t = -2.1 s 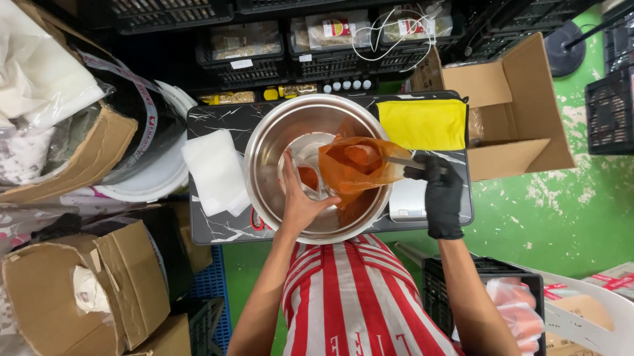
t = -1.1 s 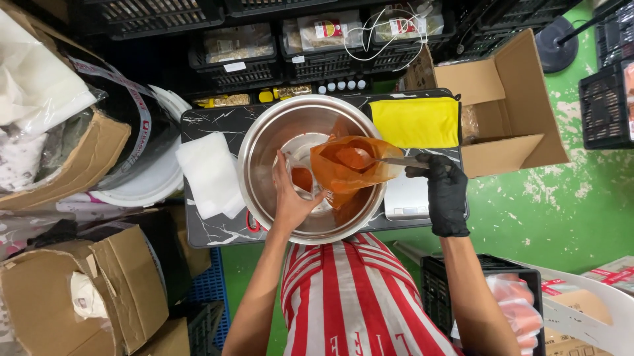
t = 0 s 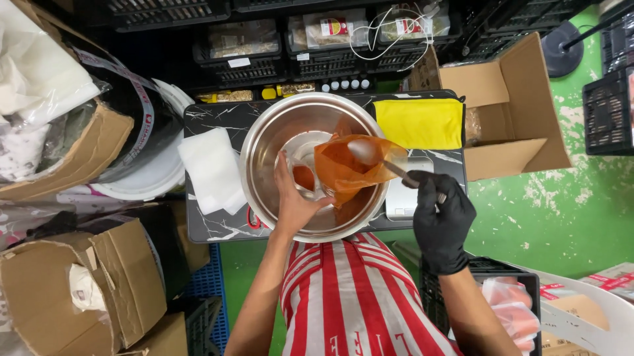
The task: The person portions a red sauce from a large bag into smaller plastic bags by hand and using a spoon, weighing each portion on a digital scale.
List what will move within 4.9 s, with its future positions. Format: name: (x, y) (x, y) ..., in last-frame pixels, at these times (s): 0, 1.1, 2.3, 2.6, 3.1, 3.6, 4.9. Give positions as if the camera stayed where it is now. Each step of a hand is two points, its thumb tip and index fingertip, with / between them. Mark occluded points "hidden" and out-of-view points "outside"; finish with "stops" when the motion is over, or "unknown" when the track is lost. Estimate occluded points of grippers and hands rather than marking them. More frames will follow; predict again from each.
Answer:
metal spoon: (393, 169) (398, 157) (398, 162) (397, 165) (399, 163) (410, 172) (361, 168)
left hand: (336, 203)/(280, 153) (313, 189)/(275, 157) (340, 205)/(281, 149) (340, 208)/(280, 152) (341, 208)/(281, 153) (332, 191)/(288, 152) (330, 218)/(264, 164)
right hand: (431, 175)/(415, 181) (443, 156)/(421, 156) (444, 160)/(425, 161) (439, 161)/(420, 161) (442, 160)/(423, 161) (466, 164)/(439, 172) (367, 158)/(363, 160)

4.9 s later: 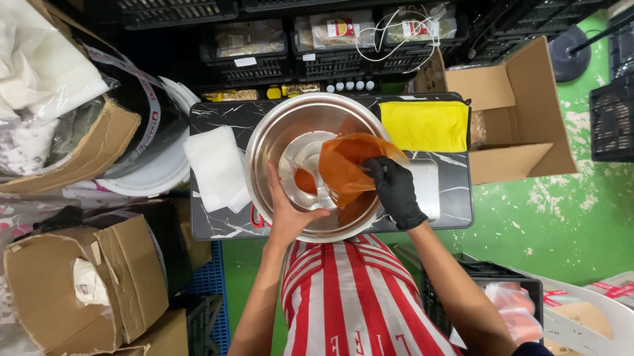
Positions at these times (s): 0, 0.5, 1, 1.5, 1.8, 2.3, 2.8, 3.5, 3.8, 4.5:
small clear plastic pouch with red contents: (303, 180) (303, 180) (313, 176) (309, 177) (302, 178) (301, 181) (358, 215) (447, 190) stops
metal spoon: (364, 168) (405, 156) (409, 164) (328, 194) (348, 181) (376, 163) hidden hidden hidden hidden
left hand: (332, 218)/(267, 162) (337, 213)/(276, 161) (329, 193)/(295, 148) (324, 194)/(285, 150) (320, 194)/(280, 151) (313, 200)/(290, 158) (360, 246)/(367, 186) (471, 234)/(444, 171) (395, 213)/(378, 195) (388, 181)/(385, 183)
right hand: (370, 159)/(366, 161) (450, 146)/(426, 151) (466, 153)/(441, 160) (344, 211)/(338, 204) (395, 203)/(366, 197) (395, 151)/(397, 149) (451, 172)/(440, 161) (496, 192)/(470, 176) (525, 183)/(513, 175) (371, 163)/(365, 158)

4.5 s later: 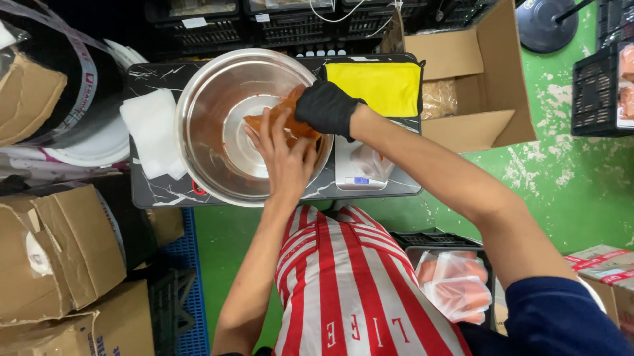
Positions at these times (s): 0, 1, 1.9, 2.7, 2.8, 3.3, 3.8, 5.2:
small clear plastic pouch with red contents: (371, 162) (371, 162) (371, 162) (371, 162) (371, 162) (371, 162) (384, 155) (223, 124)
large orange-stained plastic bag: (287, 121) (296, 132) (292, 133) (304, 132) (305, 132) (296, 133) stops
metal spoon: hidden hidden hidden (324, 128) (324, 130) (339, 129) (404, 132) (208, 139)
left hand: (313, 141)/(309, 142) (245, 136)/(226, 121) (229, 109)/(249, 103) (287, 142)/(287, 138) (285, 144)/(284, 142) (327, 202)/(326, 182) (399, 198)/(388, 121) (243, 145)/(193, 94)
right hand: (300, 123)/(295, 118) (290, 119)/(291, 113) (303, 127)/(290, 124) (356, 133)/(341, 126) (359, 133)/(343, 126) (378, 134)/(363, 127) (450, 148)/(437, 132) (231, 158)/(216, 150)

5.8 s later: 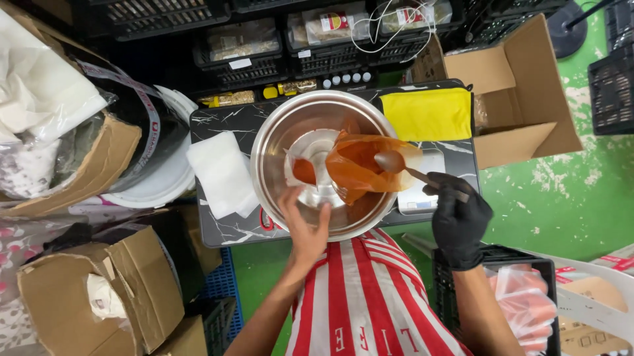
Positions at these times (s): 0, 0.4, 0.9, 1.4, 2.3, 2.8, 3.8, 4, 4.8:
small clear plastic pouch with red contents: (302, 170) (302, 170) (302, 170) (302, 170) (320, 165) (309, 171) (313, 163) stops
metal spoon: (419, 175) (371, 166) (400, 157) (424, 158) (338, 183) (431, 161) (405, 153) (387, 162) (429, 158)
left hand: (330, 204)/(302, 184) (330, 164)/(325, 167) (337, 176)/(328, 167) (339, 208)/(267, 175) (351, 173)/(292, 145) (340, 187)/(300, 185) (348, 186)/(321, 179) (357, 190)/(336, 173) (339, 180)/(275, 145)
right hand: (456, 183)/(434, 181) (382, 162)/(374, 164) (438, 152)/(419, 147) (464, 161)/(447, 153) (352, 198)/(342, 191) (476, 172)/(454, 165) (442, 150)/(426, 145) (404, 157)/(390, 156) (477, 165)/(459, 155)

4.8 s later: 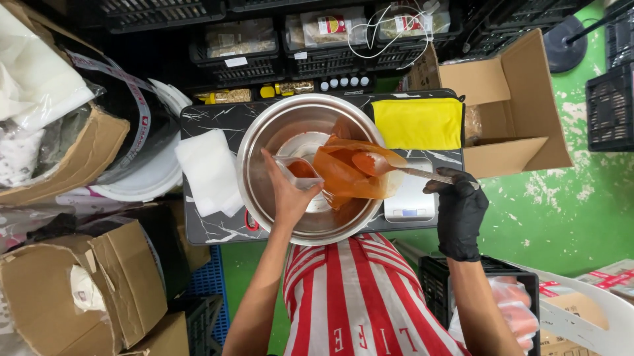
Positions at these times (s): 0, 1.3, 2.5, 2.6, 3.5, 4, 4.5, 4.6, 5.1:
small clear plastic pouch with red contents: (300, 170) (290, 163) (290, 163) (290, 163) (293, 157) (284, 168) (294, 178) (300, 182) (312, 185)
metal spoon: (412, 171) (404, 186) (363, 173) (362, 173) (400, 177) (403, 176) (413, 182) (413, 184) (334, 200)
left hand: (324, 187)/(261, 149) (325, 207)/(298, 187) (322, 171)/(314, 171) (325, 168)/(316, 166) (328, 161)/(262, 144) (304, 174)/(262, 146) (311, 190)/(276, 152) (315, 197)/(282, 156) (330, 199)/(291, 155)
right hand: (458, 181)/(442, 169) (445, 199)/(425, 192) (368, 165)/(372, 167) (373, 168)/(366, 163) (433, 185)/(419, 175) (437, 186)/(423, 173) (459, 192)/(444, 179) (459, 191)/(442, 180) (359, 211)/(346, 208)

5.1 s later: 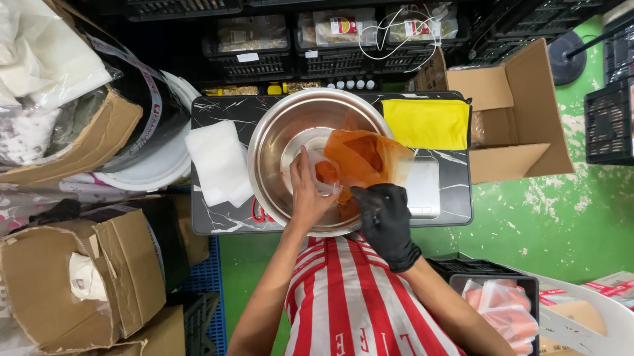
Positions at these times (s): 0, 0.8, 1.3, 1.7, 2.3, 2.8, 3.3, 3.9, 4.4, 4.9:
small clear plastic pouch with red contents: (324, 173) (303, 176) (375, 212) (462, 186) (447, 182) (447, 182) (463, 185) (297, 165) (302, 167) (312, 151)
metal spoon: (346, 187) (417, 180) (394, 156) (383, 168) hidden hidden hidden hidden hidden (407, 167)
left hand: (339, 191)/(303, 145) (317, 191)/(287, 151) (382, 241)/(369, 180) (460, 204)/(458, 158) (420, 228)/(414, 199) (439, 213)/(431, 167) (460, 209)/(466, 161) (314, 179)/(282, 139) (324, 178)/(283, 152) (327, 162)/(301, 145)
right hand: (370, 200)/(358, 196) (455, 201)/(436, 192) (423, 155)/(419, 146) (502, 176)/(488, 167) (484, 175)/(476, 165) (488, 179)/(479, 167) (498, 176)/(490, 164) (371, 172)/(366, 164) (378, 157)/(382, 148) (426, 173)/(424, 173)

